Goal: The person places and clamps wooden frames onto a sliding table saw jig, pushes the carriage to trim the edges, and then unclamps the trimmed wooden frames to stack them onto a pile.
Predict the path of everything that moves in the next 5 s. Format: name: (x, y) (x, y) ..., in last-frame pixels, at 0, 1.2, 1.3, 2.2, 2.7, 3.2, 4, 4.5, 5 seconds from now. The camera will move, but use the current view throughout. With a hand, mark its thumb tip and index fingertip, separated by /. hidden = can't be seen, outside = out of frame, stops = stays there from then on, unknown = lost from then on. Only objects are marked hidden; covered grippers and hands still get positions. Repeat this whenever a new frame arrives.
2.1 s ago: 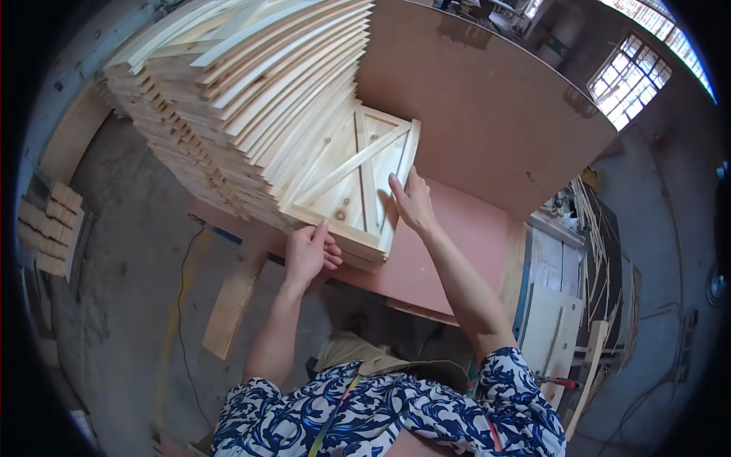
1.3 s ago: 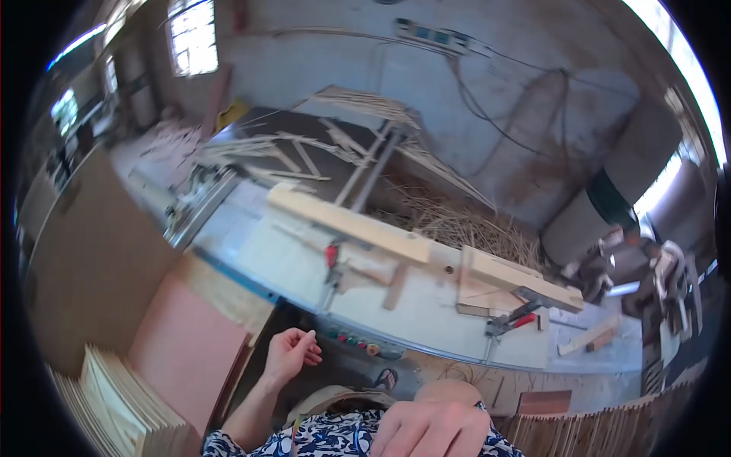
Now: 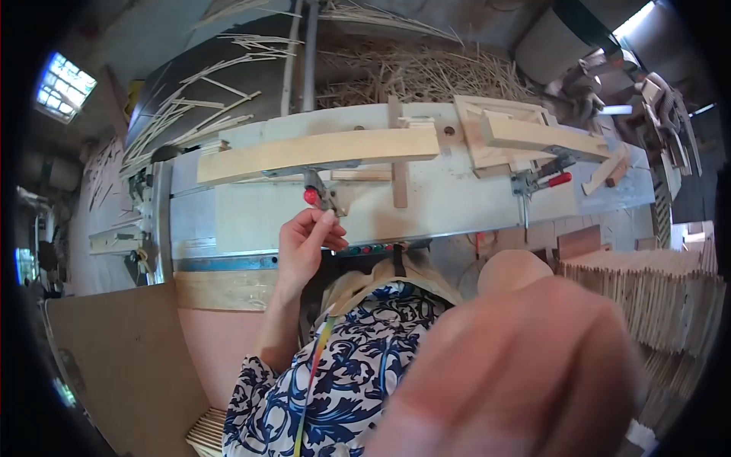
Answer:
wooden frame with X brace: (503, 135) (518, 124) (525, 110) (311, 118) (336, 136) (325, 153) (336, 146) (344, 142) (344, 142)
red-handled toggle clamp with wooden bar: (314, 181) hidden hidden (300, 175) (322, 167) (317, 175) (434, 160) stops
left hand: (336, 215)/(343, 223) (496, 104)/(482, 102) (500, 89)/(488, 87) (316, 181)/(299, 185) (332, 223)/(324, 223) (351, 212)/(334, 223) (505, 158)/(501, 135) (590, 159)/(588, 155) outside/(392, 2)
right hand: (568, 404)/(514, 382) (627, 196)/(623, 193) (637, 172)/(634, 169) (308, 86)/(305, 80) (321, 116)/(319, 113) (318, 110)/(320, 103) unknown

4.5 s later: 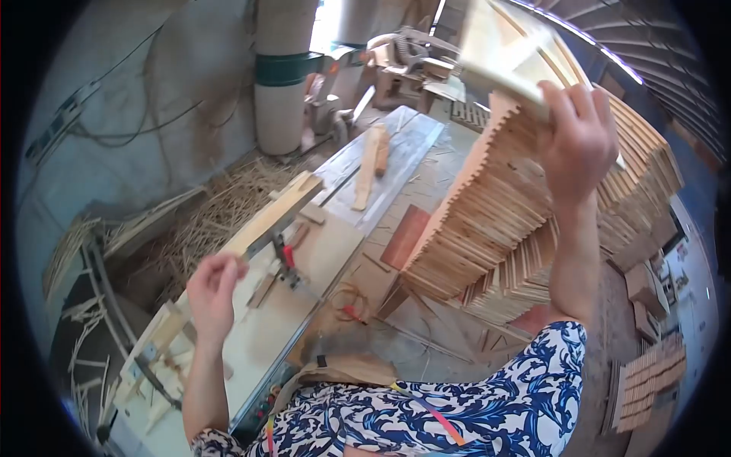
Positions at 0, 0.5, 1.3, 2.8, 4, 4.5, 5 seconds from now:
wooden frame with X brace: (528, 57) (108, 278) (249, 255) (268, 258) stops
red-handled toggle clamp with wooden bar: (282, 251) (282, 251) (287, 254) (296, 265) stops
sliding saw carriage with jig board: (297, 274) (297, 274) (297, 274) (240, 336) (250, 320) (317, 250) (328, 227)
left hand: (236, 265)/(240, 257) (82, 292)/(92, 280) (233, 239)/(225, 241) (230, 408)/(239, 419) (230, 401)/(245, 419) (339, 267)/(337, 280) (341, 242)/(349, 260)
right hand: (553, 104)/(549, 85) (268, 288)/(261, 267) (290, 253)/(300, 254) (316, 218)/(339, 217) (313, 236)/(325, 237) (340, 218)/(341, 222) (418, 157)/(420, 164)

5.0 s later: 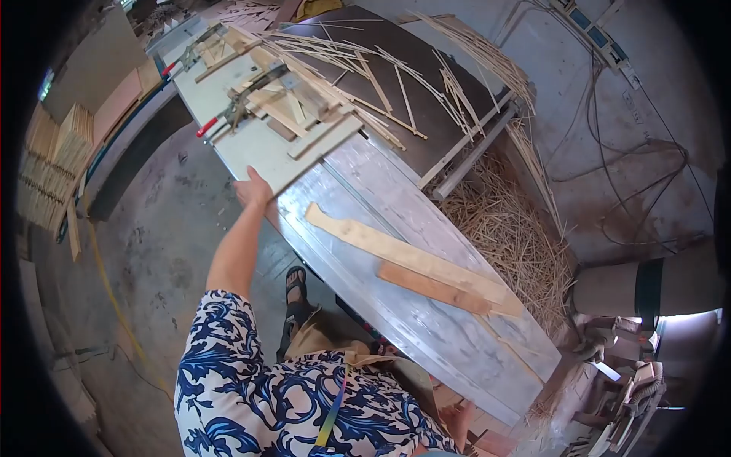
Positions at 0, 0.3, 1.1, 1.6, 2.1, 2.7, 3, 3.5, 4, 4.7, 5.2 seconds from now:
wooden frame with X brace: (219, 48) (219, 48) (219, 48) (219, 48) (219, 48) (219, 48) (219, 48) (219, 48) (219, 48) (219, 48) (288, 96)
red-handled toggle clamp with wooden bar: (192, 53) (192, 53) (192, 53) (192, 53) (192, 53) (192, 53) (266, 117) (267, 124) (260, 104) (231, 84) (231, 84)
red-handled toggle clamp with wooden bar: (240, 101) (240, 101) (240, 101) (240, 101) (240, 101) (240, 101) (240, 101) (386, 204) (384, 201) (288, 90) hidden
sliding saw carriage with jig board: (308, 171) (327, 182) (350, 200) (384, 202) (470, 281) (443, 293) (336, 186) (318, 153) (315, 163) (230, 100) (230, 100)
left hand: (257, 166)/(246, 183) (260, 169)/(248, 187) (257, 185)/(249, 202) (255, 173)/(248, 171) (322, 255)/(316, 250) (329, 292)/(323, 291) (239, 114)/(226, 116) (238, 114)/(227, 124) (233, 108)/(224, 116) (203, 56)/(220, 69) (168, 102)/(177, 111)
right hand: (471, 399)/(460, 401) (500, 393)/(499, 394) (482, 408)/(492, 407) (508, 411)/(506, 414) (543, 425)/(537, 431) (530, 365)/(531, 358) (383, 283)/(395, 277) (357, 248)/(374, 253) (351, 244)/(367, 250) (379, 178)/(414, 180) (325, 71)/(333, 78)

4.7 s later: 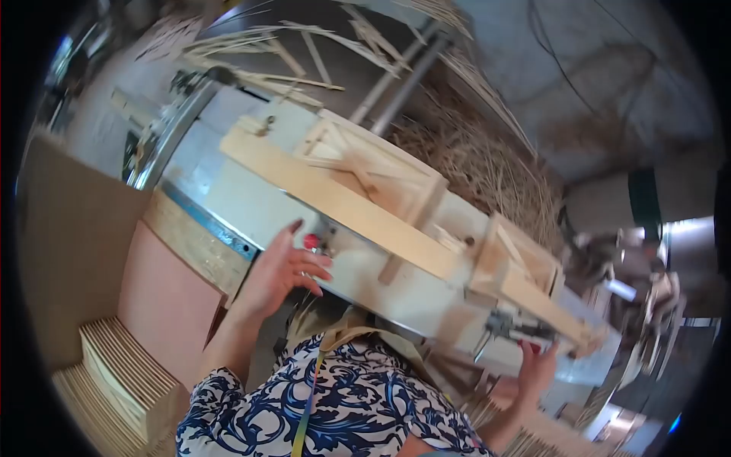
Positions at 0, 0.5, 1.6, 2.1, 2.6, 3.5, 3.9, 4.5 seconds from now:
wooden frame with X brace: (368, 177) (364, 185) (119, 399) (119, 402) (109, 383) stops
wooden frame with X brace: (516, 265) (516, 265) (516, 265) (516, 265) (516, 265) (524, 259) (609, 166) (359, 148)
red-handled toggle clamp with wooden bar: (520, 326) hidden hidden hidden (534, 319) stops
left hand: (291, 234)/(308, 224) (225, 274)/(233, 265) (160, 446)/(158, 433) (146, 432)/(155, 430) (167, 390)/(176, 395) (522, 229)/(519, 220) (582, 136)/(565, 122) (325, 229)/(313, 227)
right hand: (548, 336)/(561, 328) (401, 152)/(408, 156) (122, 384)/(115, 370) (116, 387)/(113, 372) (250, 367)/(258, 356) (553, 380)/(552, 380) (618, 241)/(620, 231) (384, 118)/(384, 110)

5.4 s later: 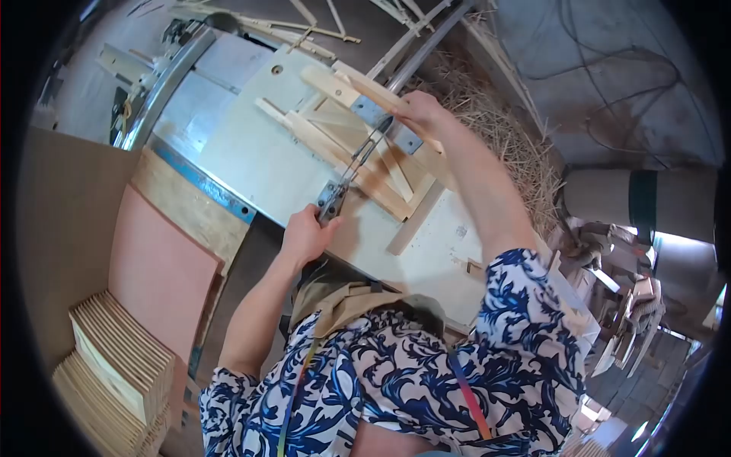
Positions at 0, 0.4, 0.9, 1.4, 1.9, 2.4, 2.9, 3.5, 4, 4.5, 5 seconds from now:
wooden frame with X brace: (371, 143) (410, 167) stops
wooden frame with X brace: hidden hidden outside outside outside (628, 346) (576, 138) (577, 149) (580, 136) (567, 135) (538, 160)
red-handled toggle clamp with wooden bar: (352, 171) (356, 150) (356, 157) (356, 164) (357, 172) stops
left hand: (348, 223)/(325, 221) (342, 214)/(332, 210) (521, 308)/(532, 282) (537, 298)/(547, 271) (524, 283)/(530, 261) (646, 334)/(630, 336) (571, 150)/(573, 159) (582, 169)/(581, 174) (593, 173)/(589, 199) (585, 166)/(581, 197) (551, 162)/(550, 160)
right hand: (398, 106)/(403, 98) (464, 329)/(475, 327) outside outside unknown

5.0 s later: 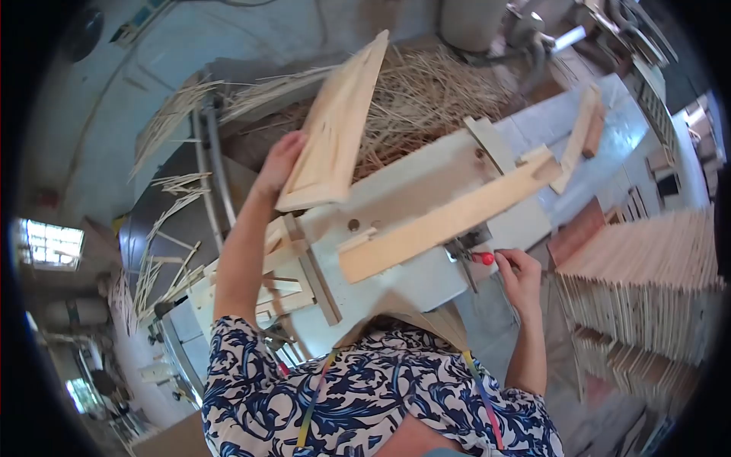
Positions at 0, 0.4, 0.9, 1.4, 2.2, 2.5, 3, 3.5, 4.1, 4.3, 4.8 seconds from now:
wooden frame with X brace: (337, 128) (356, 149) (405, 192) (424, 181) (433, 189) (427, 191) stops
red-handled toggle clamp with wooden bar: (468, 242) (473, 246) (477, 239) (469, 234) (450, 215) (449, 213) (458, 228) stops
sliding saw carriage with jig board: (394, 257) (394, 257) (394, 257) (394, 257) (394, 257) (394, 257) (387, 274) (370, 277) (366, 277) (378, 276) (432, 252)
left hand: (308, 143)/(315, 137) (323, 140)/(316, 127) (386, 158)/(382, 150) (414, 154)/(404, 153) (421, 140)/(407, 138) (382, 298)/(385, 300) (310, 340)/(323, 340) (307, 344)/(321, 353) (310, 342)/(320, 351) (313, 341)/(325, 351) (368, 330)/(371, 331)
right hand: (507, 256)/(506, 255) (502, 254)/(498, 255) (485, 250)/(491, 255) (494, 270)/(494, 262) (465, 260)/(484, 256) (468, 257)/(485, 245) (520, 189)/(536, 188) (515, 187)/(534, 198) (506, 190)/(523, 193) (514, 199)/(523, 192) (519, 200)/(518, 181)

